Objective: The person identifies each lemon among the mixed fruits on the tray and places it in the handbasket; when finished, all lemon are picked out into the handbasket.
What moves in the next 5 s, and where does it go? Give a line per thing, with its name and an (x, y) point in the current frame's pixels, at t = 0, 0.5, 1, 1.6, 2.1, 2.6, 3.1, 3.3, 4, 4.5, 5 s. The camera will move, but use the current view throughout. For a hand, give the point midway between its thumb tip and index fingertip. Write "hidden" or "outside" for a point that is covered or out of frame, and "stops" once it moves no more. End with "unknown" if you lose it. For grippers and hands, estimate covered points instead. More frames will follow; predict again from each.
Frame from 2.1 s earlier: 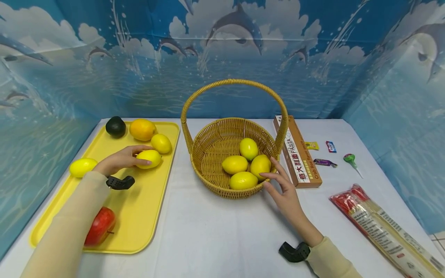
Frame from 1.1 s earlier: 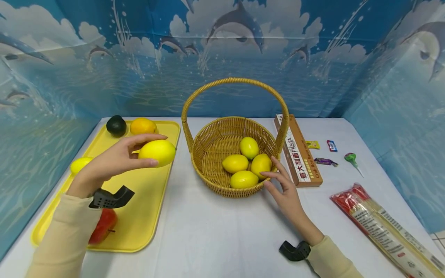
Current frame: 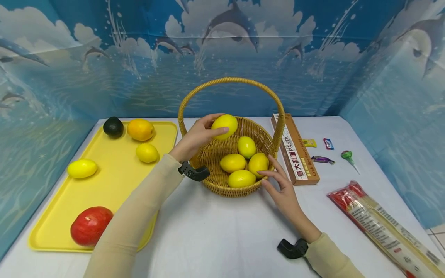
yellow lemon: (225, 127) (226, 131) (225, 139) (228, 144) stops
left hand: (233, 122) (234, 125) (235, 134) (239, 140) (238, 137) (238, 128) (209, 123) (178, 123) (78, 142) (86, 156) (92, 161)

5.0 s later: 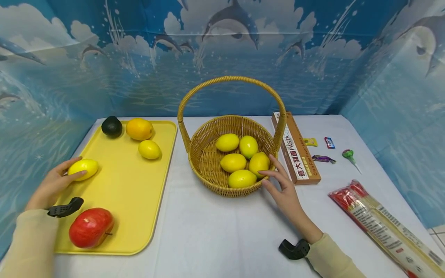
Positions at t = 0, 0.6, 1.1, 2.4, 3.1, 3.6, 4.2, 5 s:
yellow lemon: (83, 170) (82, 169) (78, 151) (210, 163) (217, 172) (216, 176) (218, 177) (220, 173)
left hand: (91, 161) (91, 162) (83, 147) (221, 159) (228, 169) (227, 174) (227, 171) (184, 124)

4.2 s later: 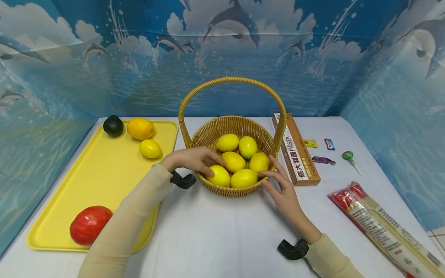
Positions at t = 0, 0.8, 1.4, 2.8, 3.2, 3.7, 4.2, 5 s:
yellow lemon: (150, 149) (150, 149) (150, 149) (156, 144) (185, 157) (218, 146) stops
left hand: (227, 170) (185, 123) (156, 126) (171, 139) (198, 150) (228, 138) (227, 139) (228, 142)

